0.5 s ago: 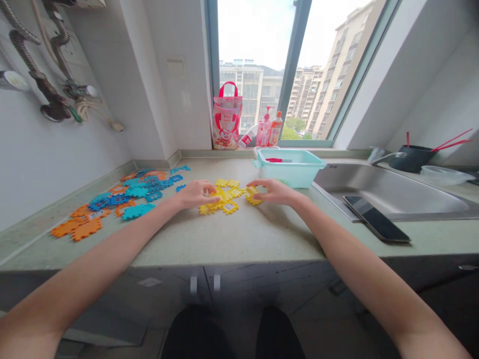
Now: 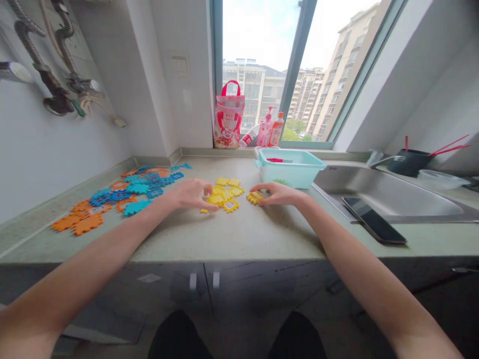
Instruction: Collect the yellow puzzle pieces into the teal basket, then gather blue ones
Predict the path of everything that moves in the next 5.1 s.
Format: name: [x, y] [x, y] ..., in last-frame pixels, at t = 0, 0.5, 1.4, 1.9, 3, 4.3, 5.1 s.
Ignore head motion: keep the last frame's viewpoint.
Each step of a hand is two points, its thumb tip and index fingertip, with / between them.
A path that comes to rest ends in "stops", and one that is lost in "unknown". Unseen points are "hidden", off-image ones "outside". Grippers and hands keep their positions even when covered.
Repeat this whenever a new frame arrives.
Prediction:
stack of yellow puzzle pieces: [254, 197] [252, 193] [237, 190] [238, 191] [240, 189] [229, 192] [239, 195]
stack of yellow puzzle pieces: [212, 202] [211, 205] [208, 204] [212, 206] [207, 208] [202, 207] [225, 198]
left hand: [217, 209]/[210, 198] [214, 205]/[210, 198] [213, 210]/[211, 202] [217, 214]/[222, 205] [206, 218]/[210, 202] [210, 218]/[206, 201] [231, 207]/[225, 197]
right hand: [260, 205]/[250, 195] [250, 199]/[249, 192] [232, 191]/[236, 186] [233, 193]/[233, 188] [241, 193]/[238, 186] [226, 198]/[224, 189] [236, 204]/[229, 195]

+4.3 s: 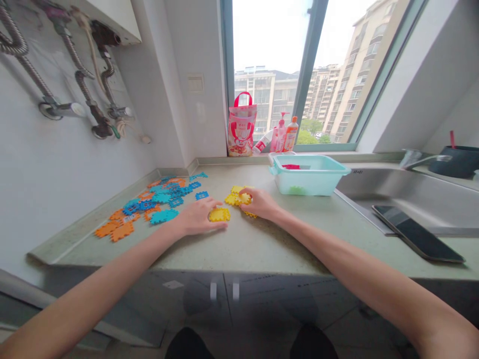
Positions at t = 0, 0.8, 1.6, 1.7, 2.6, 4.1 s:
stack of yellow puzzle pieces: [245, 199] [255, 202] [258, 190] [257, 191] [285, 216] [306, 153]
stack of yellow puzzle pieces: [219, 214] [241, 205] [232, 203] [231, 203] [232, 202] [252, 185]
left hand: [228, 226]/[223, 209] [248, 215]/[241, 204] [241, 212]/[231, 204] [242, 212]/[231, 204] [241, 211]/[231, 204] [261, 192]/[251, 187]
right hand: [242, 206]/[240, 196] [253, 212]/[245, 203] [256, 198]/[253, 188] [254, 197]/[252, 188] [286, 224]/[281, 211] [299, 157]/[303, 150]

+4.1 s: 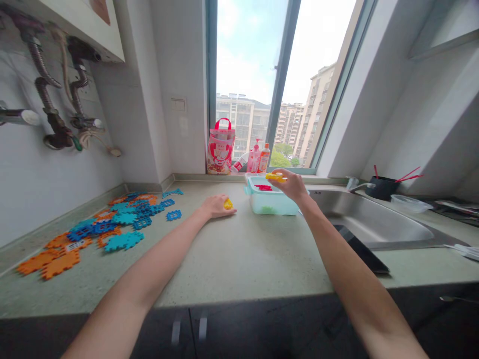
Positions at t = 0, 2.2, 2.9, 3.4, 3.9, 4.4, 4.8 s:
stack of yellow puzzle pieces: [275, 177] [260, 188] stops
teal gear puzzle piece: hidden hidden hidden hidden hidden [88, 229] [96, 221]
right hand: [269, 180]/[273, 174] [233, 224]/[231, 224] [234, 225]/[231, 228] [156, 247]/[150, 231] [130, 229]/[125, 224] [128, 230]/[125, 216] [123, 227]/[116, 209]

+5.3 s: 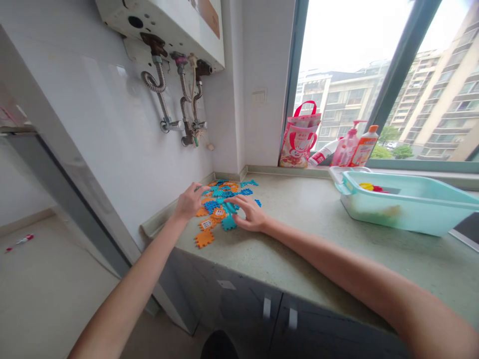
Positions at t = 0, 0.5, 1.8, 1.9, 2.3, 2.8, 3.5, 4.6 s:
large teal puzzle piece: [228, 223] [230, 221] [289, 224] [288, 224] [288, 224] [287, 228] [294, 231] [285, 223]
teal gear puzzle piece: [232, 207] [238, 217] [299, 219] [300, 219] [300, 212] [280, 212] [285, 217] hidden
teal gear puzzle piece: [206, 192] [203, 191] [221, 202] [220, 202] [268, 204] hidden hidden hidden
left hand: [200, 192]/[209, 188] [208, 195]/[206, 181] [223, 204]/[223, 201] [221, 202]/[222, 200] [267, 203]/[269, 198] [228, 189]/[230, 184] [220, 193]/[216, 186] [273, 190]/[274, 191]
right hand: [233, 215]/[224, 200] [232, 227]/[232, 218] [292, 226]/[289, 217] [292, 225]/[290, 217] [293, 221]/[294, 208] [283, 232]/[275, 218] [290, 235]/[281, 220] [283, 234]/[277, 209]

